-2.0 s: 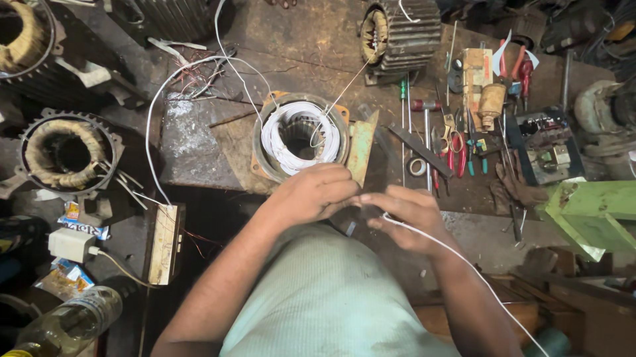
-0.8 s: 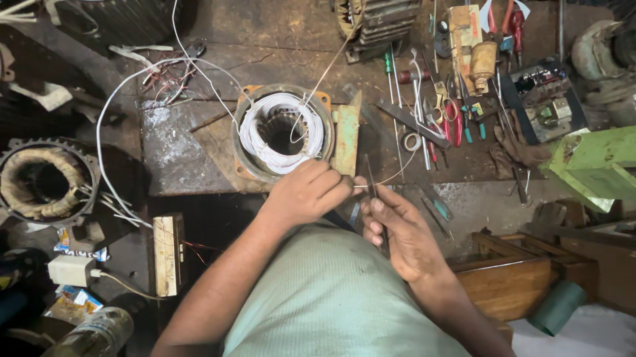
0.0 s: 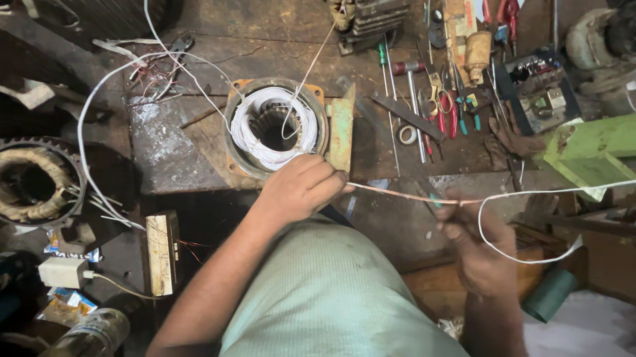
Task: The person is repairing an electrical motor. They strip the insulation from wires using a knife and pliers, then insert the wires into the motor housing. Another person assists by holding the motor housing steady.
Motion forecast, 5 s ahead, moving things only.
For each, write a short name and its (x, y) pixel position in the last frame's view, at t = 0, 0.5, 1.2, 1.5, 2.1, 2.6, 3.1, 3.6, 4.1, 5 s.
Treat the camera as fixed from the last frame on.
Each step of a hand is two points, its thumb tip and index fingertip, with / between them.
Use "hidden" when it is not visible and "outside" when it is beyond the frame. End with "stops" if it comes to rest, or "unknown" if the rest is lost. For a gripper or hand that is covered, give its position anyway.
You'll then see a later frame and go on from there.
thin dark knife blade: (433, 199) hidden hidden hidden (447, 143) (332, 144) hidden hidden hidden (418, 120)
white lead wire with stripped end and dangling insulation: (407, 196) (393, 187) (364, 169) (368, 173) (375, 170) (357, 144) (366, 150) (354, 158) (371, 167) (378, 164)
left hand: (351, 192)/(339, 183) (351, 184)/(337, 178) (349, 174)/(338, 170) (341, 171)/(334, 169) (332, 168)/(319, 165) (312, 163)/(308, 155) (304, 156)/(301, 149) (319, 170)/(311, 163) (331, 175)/(318, 171) (331, 181)/(319, 174)
right hand: (444, 223)/(451, 191) (349, 188)/(358, 152) (398, 189)/(386, 167) (358, 183)/(346, 154) (447, 155)/(448, 140) (335, 157)/(322, 130) (376, 139)/(359, 105) (354, 172)/(333, 140) (413, 155)/(406, 139) (425, 136)/(403, 119)

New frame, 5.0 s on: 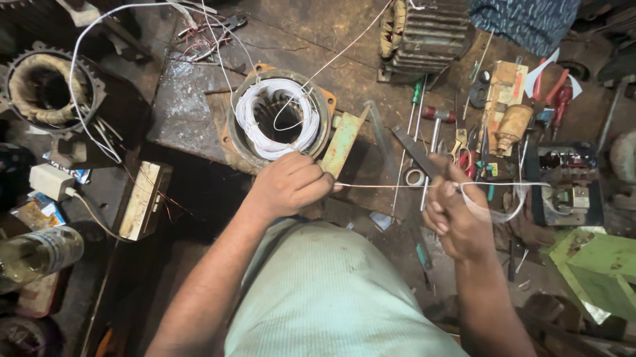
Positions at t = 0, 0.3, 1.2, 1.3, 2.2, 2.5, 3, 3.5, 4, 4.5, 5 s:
thin dark knife blade: (443, 171) (417, 169) (342, 165) (339, 163) hidden hidden (345, 167) (444, 168) (413, 192) (415, 207) (391, 201)
white lead wire with stripped end and dangling insulation: (383, 186) (368, 183) (377, 176) (379, 173) (375, 182) (374, 172) (363, 187) (371, 183) (342, 206) stops
left hand: (335, 194)/(327, 183) (335, 190)/(325, 183) (317, 182)/(319, 175) (315, 181)/(319, 175) (330, 176)/(312, 174) (334, 174)/(316, 172) (321, 179)/(318, 177) (335, 185)/(329, 163) outside outside outside
right hand: (444, 188)/(429, 164) (368, 208)/(356, 178) (339, 181)/(337, 154) (337, 180)/(331, 155) (366, 188)/(358, 169) (410, 188)/(397, 159) (344, 180)/(333, 159) (448, 181)/(445, 159) (407, 204)/(405, 188) (410, 214)/(408, 199) (390, 214)/(391, 199)

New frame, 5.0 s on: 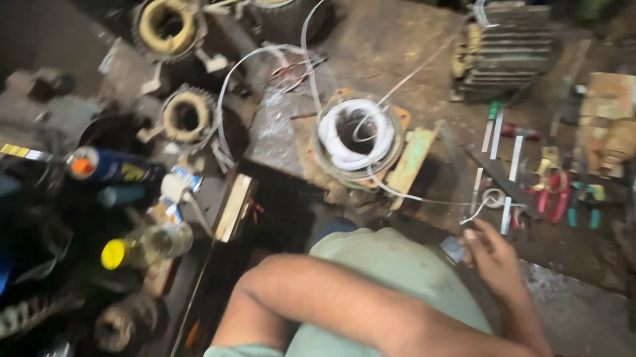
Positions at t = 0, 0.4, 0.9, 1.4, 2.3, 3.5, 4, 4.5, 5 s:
thin dark knife blade: (469, 224) (455, 241) (438, 251) hidden hidden hidden hidden hidden hidden
white lead wire with stripped end and dangling insulation: (425, 200) (425, 200) (425, 200) (440, 200) (476, 216) (451, 197) (442, 199) (441, 172) (457, 181)
left hand: outside outside outside (421, 217)/(429, 196) (400, 214)/(422, 204) (401, 209)/(407, 197) (391, 196)/(394, 185) (386, 183)/(391, 171) (388, 179)/(388, 166)
right hand: (468, 237)/(469, 222) (452, 257)/(456, 241) (441, 266)/(445, 249) (446, 253)/(446, 221) (519, 283)/(532, 258) (479, 243)/(473, 213) (440, 226)/(437, 207) (443, 211)/(434, 174) (487, 202)/(485, 177)

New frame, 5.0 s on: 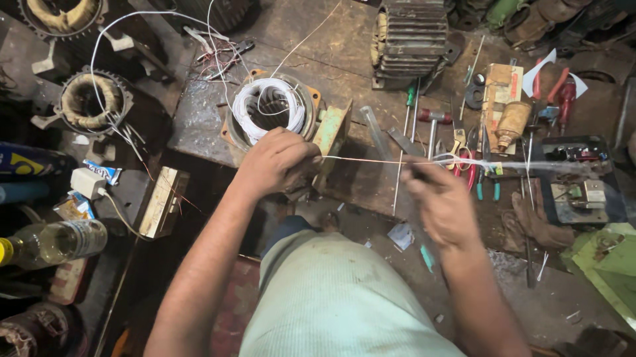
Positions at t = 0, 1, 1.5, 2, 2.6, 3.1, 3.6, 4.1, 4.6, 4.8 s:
thin dark knife blade: hidden hidden hidden (439, 170) (458, 164) hidden hidden hidden (433, 147) (433, 147)
white lead wire with stripped end and dangling insulation: (366, 160) (364, 168) (340, 158) (361, 168) (321, 166) (321, 166) (321, 166) (321, 166) (333, 196) (331, 198)
white lead wire with long bare copper end: (285, 60) (285, 60) (285, 60) (285, 60) (285, 60) (285, 60) (284, 95) (356, 167) (338, 189) (334, 192)
left hand: (317, 166)/(315, 153) (318, 165)/(317, 154) (316, 163)/(316, 151) (318, 164)/(317, 151) (254, 163)/(242, 144) (280, 104)/(288, 76) (323, 101)/(334, 85) (322, 112)/(337, 91) (313, 188)/(331, 177) (309, 187)/(331, 177)
right hand: (407, 184)/(406, 162) (407, 166)/(397, 146) (357, 178)/(349, 151) (439, 184)/(441, 163) (450, 177)/(457, 158) (344, 188)/(349, 171) (335, 134)/(316, 87) (390, 186)/(387, 174) (374, 224)/(372, 217) (371, 228)/(367, 223)

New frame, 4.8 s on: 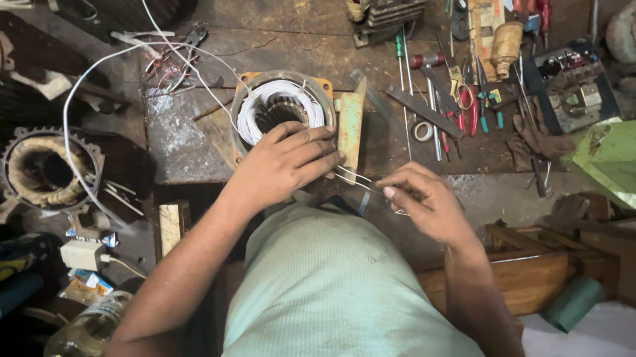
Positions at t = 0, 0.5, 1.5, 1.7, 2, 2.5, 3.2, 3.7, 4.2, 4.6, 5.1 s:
white lead wire with stripped end and dangling insulation: (366, 186) (365, 169) (346, 163) (342, 165) (338, 165) (361, 159) stops
white lead wire with long bare copper end: (366, 178) (366, 165) (347, 161) (343, 163) (337, 163) (370, 140) stops
long white lead wire with small knotted loop: (174, 50) (174, 50) (174, 50) (174, 50) (174, 50) (174, 50) (188, 212) (190, 202) (189, 203) (183, 205) (194, 200)
left hand: (319, 172)/(339, 155) (308, 167)/(315, 155) (288, 164)/(296, 129) (285, 154)/(291, 127) (278, 143)/(285, 122) (204, 105)/(173, 92) (211, 186)/(222, 179) (221, 203)/(226, 201) (230, 187)/(233, 188) (222, 197)/(222, 194) (231, 198)/(226, 190)
right hand: (388, 190)/(381, 185) (387, 174)/(378, 171) (356, 149)/(349, 146) (361, 152)/(356, 148) (392, 167)/(386, 161) (424, 161)/(428, 137) (410, 144)/(420, 126) (399, 175)/(412, 159) (387, 179)/(388, 146) (400, 154)/(402, 128) (396, 124)/(397, 100)

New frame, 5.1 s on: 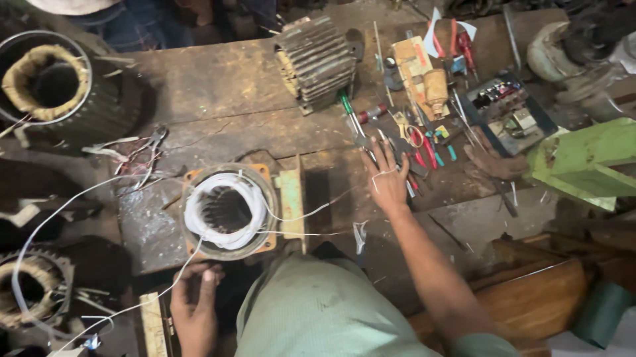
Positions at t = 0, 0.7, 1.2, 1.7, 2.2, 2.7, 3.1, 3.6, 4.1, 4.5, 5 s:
long white lead wire with small knotted loop: (164, 293) (94, 288) stops
left hand: (212, 275)/(206, 267) (214, 282)/(194, 274) (233, 307)/(213, 300) (227, 292)/(204, 278) (136, 318)/(140, 249) (185, 257)/(185, 213) (244, 226)/(223, 196) (274, 238)/(241, 216) (281, 242)/(245, 220) (271, 246)/(239, 222) (270, 243)/(241, 238)
right hand: (365, 169)/(360, 148) (364, 167)/(360, 147) (359, 163)/(356, 145) (357, 155)/(356, 137) (360, 155)/(359, 135) (367, 152)/(366, 136) (372, 155)/(368, 133) (378, 160)/(376, 139) (383, 161)/(379, 142) (385, 162)/(383, 144) (390, 164)/(389, 147)

